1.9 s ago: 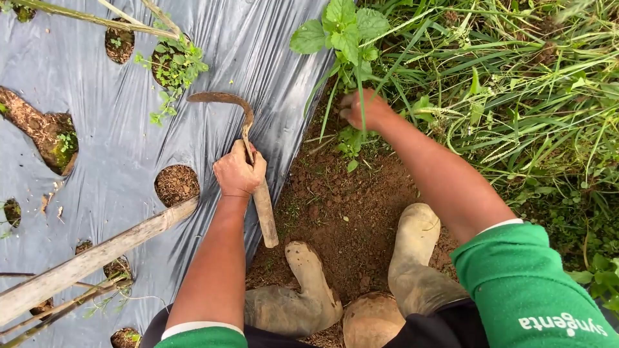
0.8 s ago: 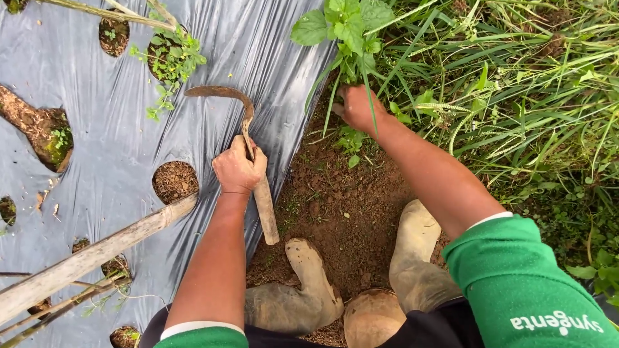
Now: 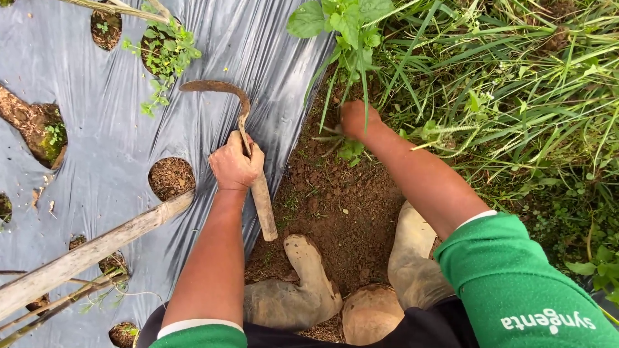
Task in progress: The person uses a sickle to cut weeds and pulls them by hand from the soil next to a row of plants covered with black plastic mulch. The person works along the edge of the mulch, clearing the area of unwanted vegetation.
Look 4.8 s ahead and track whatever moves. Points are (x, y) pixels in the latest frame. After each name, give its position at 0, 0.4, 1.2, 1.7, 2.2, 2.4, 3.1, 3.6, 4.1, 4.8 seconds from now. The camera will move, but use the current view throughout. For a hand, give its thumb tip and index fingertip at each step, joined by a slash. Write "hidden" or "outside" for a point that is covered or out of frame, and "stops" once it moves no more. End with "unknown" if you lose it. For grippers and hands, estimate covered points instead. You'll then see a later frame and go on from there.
rusty sickle with wooden handle: (243, 127) (245, 127) (243, 128) (254, 130) (420, 158) (490, 174) (452, 171) (427, 155) (458, 138) (421, 148)
leafy weed sprig: (350, 149) (350, 149) (350, 149) (350, 149) (350, 149) (350, 149) (314, 110) (306, 120) (302, 121) (301, 131)
left hand: (255, 144)/(246, 145) (257, 144)/(249, 144) (254, 146)/(247, 146) (261, 148)/(255, 148) (439, 173)/(422, 171) (417, 203)/(404, 201) (348, 143)/(352, 125) (353, 145)/(349, 142) (355, 145)/(350, 146) (351, 153)/(349, 152)
right hand: (344, 126)/(350, 131) (358, 127)/(361, 132) (360, 130)/(360, 125) (505, 94)/(511, 74) (423, 225)/(423, 200) (473, 229)/(482, 213) (452, 203)/(463, 193) (415, 177)/(429, 176) (443, 153)/(448, 153) (416, 168)/(423, 173)

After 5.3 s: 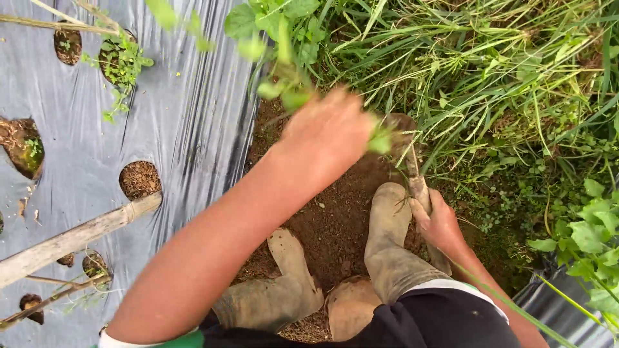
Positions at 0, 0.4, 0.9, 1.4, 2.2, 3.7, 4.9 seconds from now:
rusty sickle with wooden handle: (414, 174) (413, 178) (365, 145) (299, 147) (214, 155) (210, 171) (209, 175)
left hand: (363, 124)/(360, 134) (404, 137)/(440, 128) (291, 184)/(282, 177) (323, 195)/(319, 166) (233, 186)/(213, 186) (234, 184)/(216, 194) (233, 187)/(217, 197)
right hand: (413, 202)/(423, 196) (409, 198)/(418, 187) (367, 182)/(375, 165) (311, 201)/(309, 185) (293, 140)/(292, 139) (323, 131)/(331, 122) (327, 126)/(322, 123)

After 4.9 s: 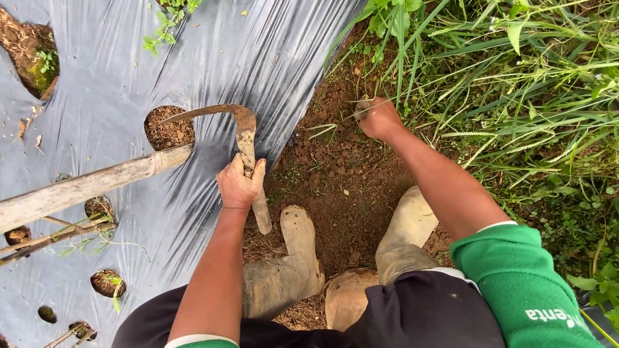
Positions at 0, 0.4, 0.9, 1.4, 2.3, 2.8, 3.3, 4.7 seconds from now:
right hand: (365, 121)/(359, 117) (354, 119)/(356, 123) (346, 129)/(352, 129) (378, 120)/(375, 116) (402, 128)/(402, 122) (396, 153)/(389, 147) unknown

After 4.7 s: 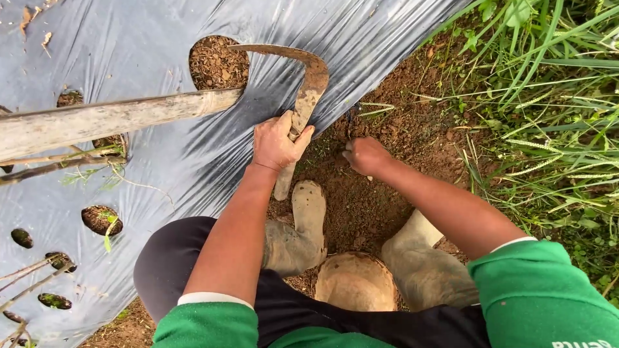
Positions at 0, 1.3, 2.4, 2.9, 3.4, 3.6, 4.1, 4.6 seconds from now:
left hand: (314, 128)/(294, 126) (314, 129)/(293, 112) (314, 128)/(294, 127) (315, 128)/(295, 127) (315, 128)/(295, 127) (316, 129)/(295, 127) (317, 129)/(297, 127) (320, 134)/(299, 131)
right hand: (349, 155)/(350, 161) (308, 173)/(310, 175) (348, 144)/(350, 148) (361, 140)/(363, 145) (371, 140)/(367, 139) (352, 157)/(346, 155) (321, 169)/(324, 175) (402, 158)/(392, 156)

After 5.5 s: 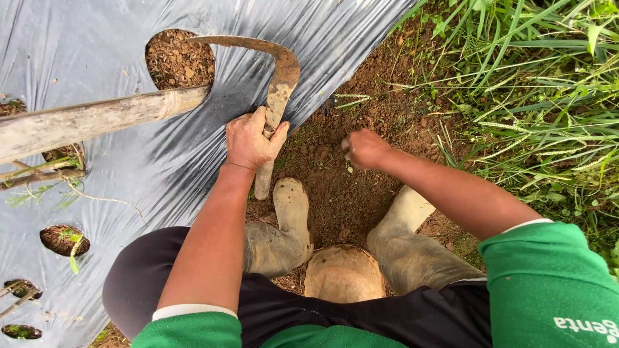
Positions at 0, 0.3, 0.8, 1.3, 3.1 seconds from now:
right hand: (353, 154)/(351, 155) (327, 171)/(336, 179) (347, 163)/(343, 163) (343, 161)/(344, 164) (349, 154)/(351, 159)

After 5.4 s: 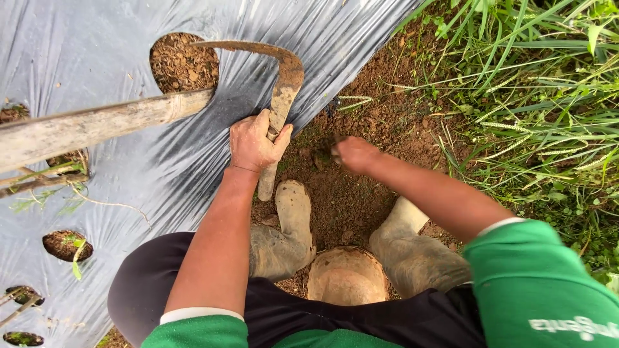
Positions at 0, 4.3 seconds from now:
right hand: (345, 157)/(342, 160) (388, 151)/(387, 155)

